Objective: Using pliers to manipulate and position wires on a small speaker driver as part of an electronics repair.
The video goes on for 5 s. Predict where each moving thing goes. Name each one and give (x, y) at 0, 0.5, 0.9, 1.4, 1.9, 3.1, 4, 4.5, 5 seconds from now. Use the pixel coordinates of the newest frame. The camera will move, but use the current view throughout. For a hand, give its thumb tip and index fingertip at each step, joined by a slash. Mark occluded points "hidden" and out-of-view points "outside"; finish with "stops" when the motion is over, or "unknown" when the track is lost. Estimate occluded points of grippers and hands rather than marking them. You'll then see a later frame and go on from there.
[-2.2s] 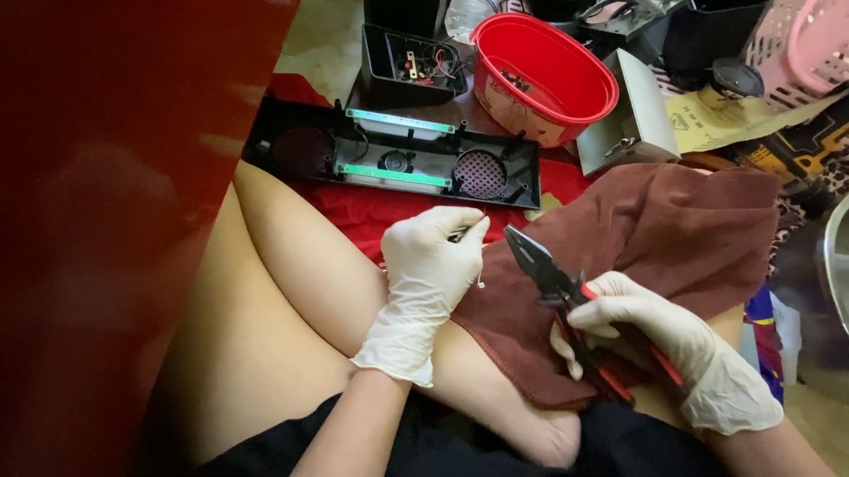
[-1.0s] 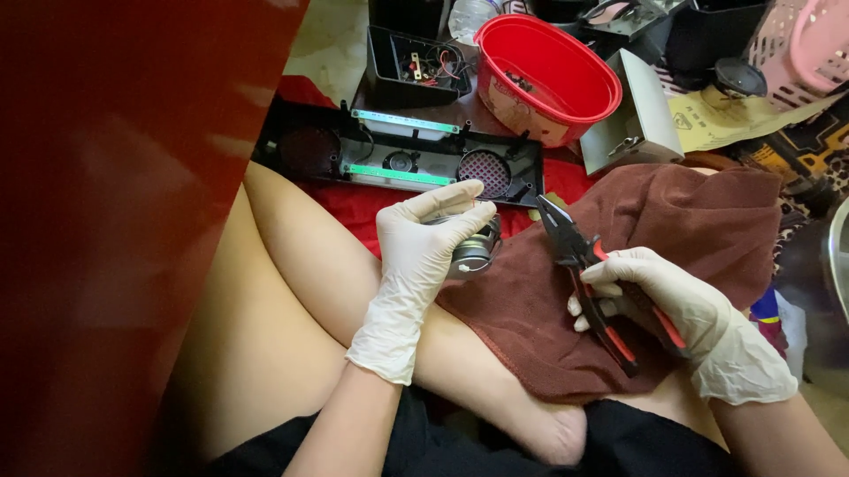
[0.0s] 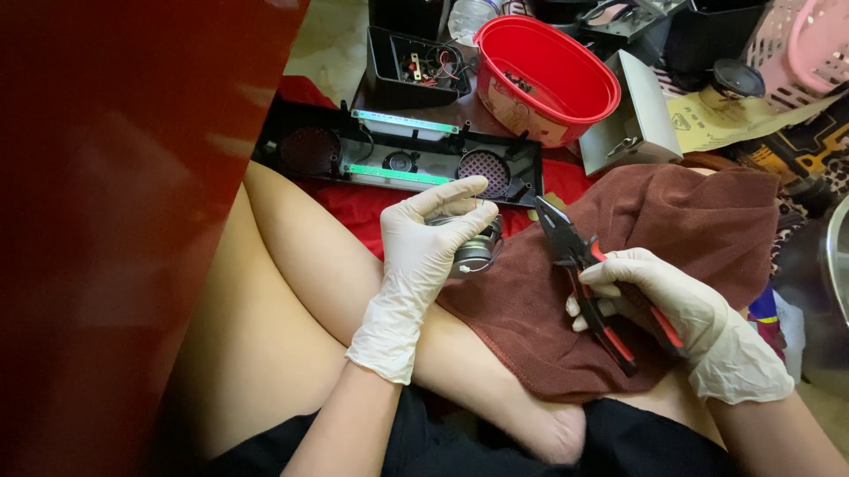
red and black pliers: (588, 264) (591, 266) (591, 260) (593, 263) (595, 258) (610, 230) (586, 252) (593, 253) (592, 259)
small silver speaker driver with wires: (475, 246) (480, 244) (484, 235) (489, 237) (486, 238) (479, 246) (482, 257) (490, 258) (485, 264)
left hand: (490, 216)/(479, 183) (491, 213)/(482, 180) (508, 200)/(483, 167) (514, 197)/(486, 163) (494, 201)/(469, 152) (490, 208)/(469, 162) (504, 231)/(483, 167) (489, 214)/(495, 192) (490, 211)/(499, 223)
right hand: (591, 273)/(611, 292) (598, 276)/(613, 296) (585, 276)/(617, 296) (582, 281)/(618, 301) (601, 272)/(627, 296) (600, 248)/(612, 277) (589, 281)/(592, 277) (600, 283)/(593, 273) (598, 287)/(598, 277)

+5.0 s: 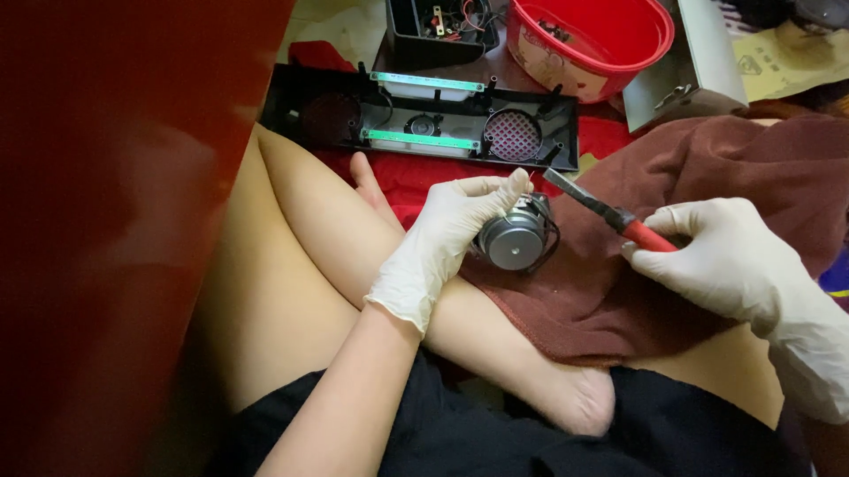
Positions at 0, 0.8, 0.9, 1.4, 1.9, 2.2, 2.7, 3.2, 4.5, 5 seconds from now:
red and black pliers: (631, 229) (631, 233) (629, 231) (625, 235) (624, 234) (626, 226) (601, 223) (590, 223) (676, 189) (607, 223)
left hand: (519, 178)/(528, 192) (495, 163)/(524, 181) (525, 191)/(527, 192) (533, 201)/(535, 191) (530, 201)/(533, 193) (531, 204)/(535, 196) (532, 215)/(534, 206) (531, 223)/(539, 205) (545, 234)/(549, 222) (529, 206)/(532, 199)
right hand: (638, 259)/(638, 249) (638, 263)/(636, 248) (638, 264)/(634, 249) (636, 264)/(632, 251) (637, 266)/(628, 257) (636, 259)/(634, 252) (615, 261)/(609, 246) (602, 260)/(599, 247) (653, 217)/(662, 216) (621, 256)/(617, 244)

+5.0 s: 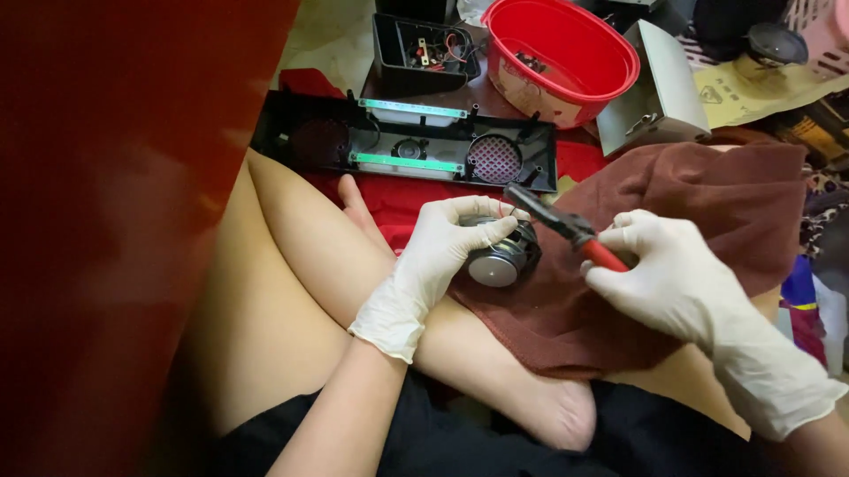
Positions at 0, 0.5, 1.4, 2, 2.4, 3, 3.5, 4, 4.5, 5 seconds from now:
red and black pliers: (585, 240) (567, 242) (563, 240) (565, 242) (571, 246) (570, 249) (571, 252) (651, 208) (601, 242) (591, 251)
left hand: (510, 224)/(514, 217) (510, 232)/(515, 222) (513, 240)/(521, 218) (518, 241)/(523, 221) (519, 242)/(523, 229) (528, 236)/(530, 225) (528, 236)/(530, 226) (519, 232)/(525, 226) (508, 220)/(515, 213) (514, 226)/(516, 217)
right hand: (599, 272)/(595, 260) (576, 274)/(573, 262) (571, 271)/(577, 266) (573, 272)/(579, 266) (575, 267)/(576, 260) (567, 279)/(566, 274) (563, 282)/(564, 286) (639, 241)/(641, 250) (610, 275)/(608, 267) (596, 281)/(595, 273)

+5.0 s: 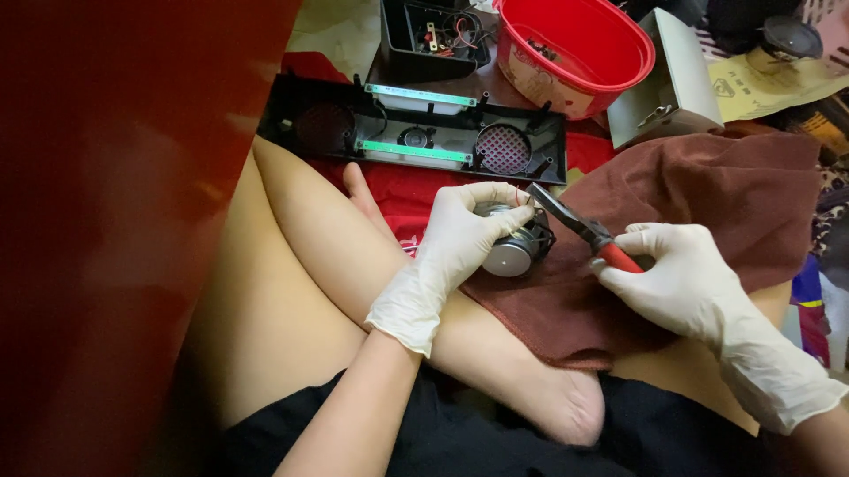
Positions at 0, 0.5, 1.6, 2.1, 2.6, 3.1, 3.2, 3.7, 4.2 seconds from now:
red and black pliers: (601, 242) (600, 247) (580, 232) (595, 243) (603, 240) (651, 194) (627, 219) (600, 240) (604, 242)
right hand: (605, 273)/(604, 265) (602, 278)/(601, 277) (584, 264)/(588, 252) (599, 270)/(601, 257) (608, 268)/(607, 255) (645, 230)/(651, 228) (632, 249)/(633, 246) (612, 275)/(603, 262) (614, 274)/(609, 266)

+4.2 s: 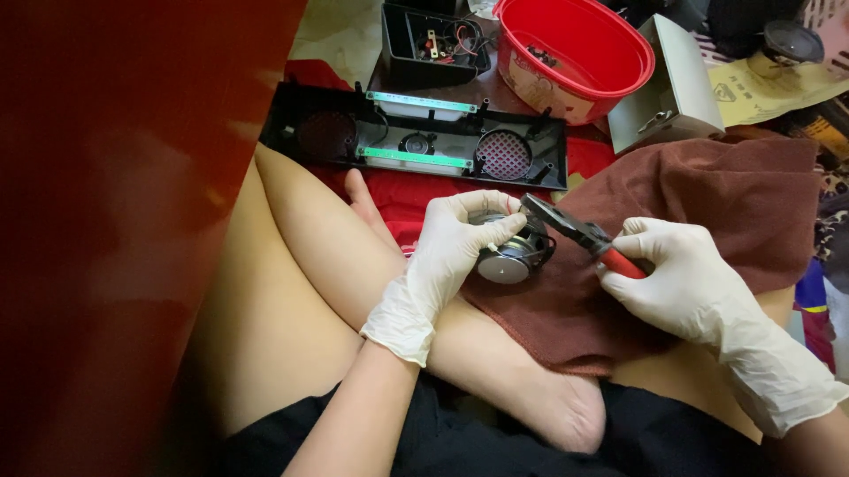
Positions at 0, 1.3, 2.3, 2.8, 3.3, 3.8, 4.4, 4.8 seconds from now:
red and black pliers: (601, 245) (585, 242) (613, 248) (632, 211) (560, 192) (554, 198) (558, 186) (558, 186)
right hand: (611, 277)/(606, 269) (593, 272)/(592, 261) (618, 281)/(623, 300) (636, 251)/(658, 256) (559, 208)/(597, 208) (564, 214)/(578, 208) (539, 200)/(533, 206) (537, 195)/(531, 191)

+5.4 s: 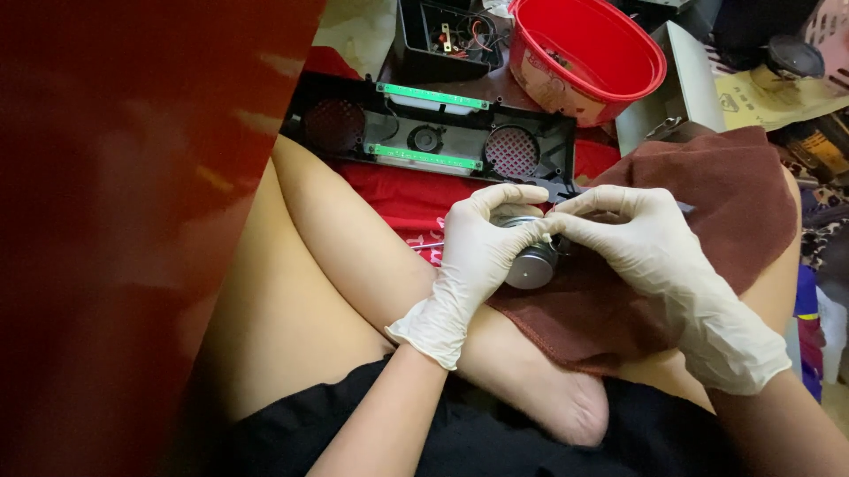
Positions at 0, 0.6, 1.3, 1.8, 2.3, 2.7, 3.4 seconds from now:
small silver speaker driver with wires: (531, 258) (526, 255) (542, 245) stops
left hand: (555, 230)/(542, 199) (551, 204)/(547, 190) (530, 202)/(539, 203) (527, 208)/(540, 202) (531, 213)/(544, 203) (530, 211)/(541, 210) (529, 216)/(534, 221)
right hand: (560, 224)/(554, 218) (541, 219)/(550, 204) (540, 212)/(549, 200) (538, 215)/(548, 201) (534, 217)/(545, 200) stops

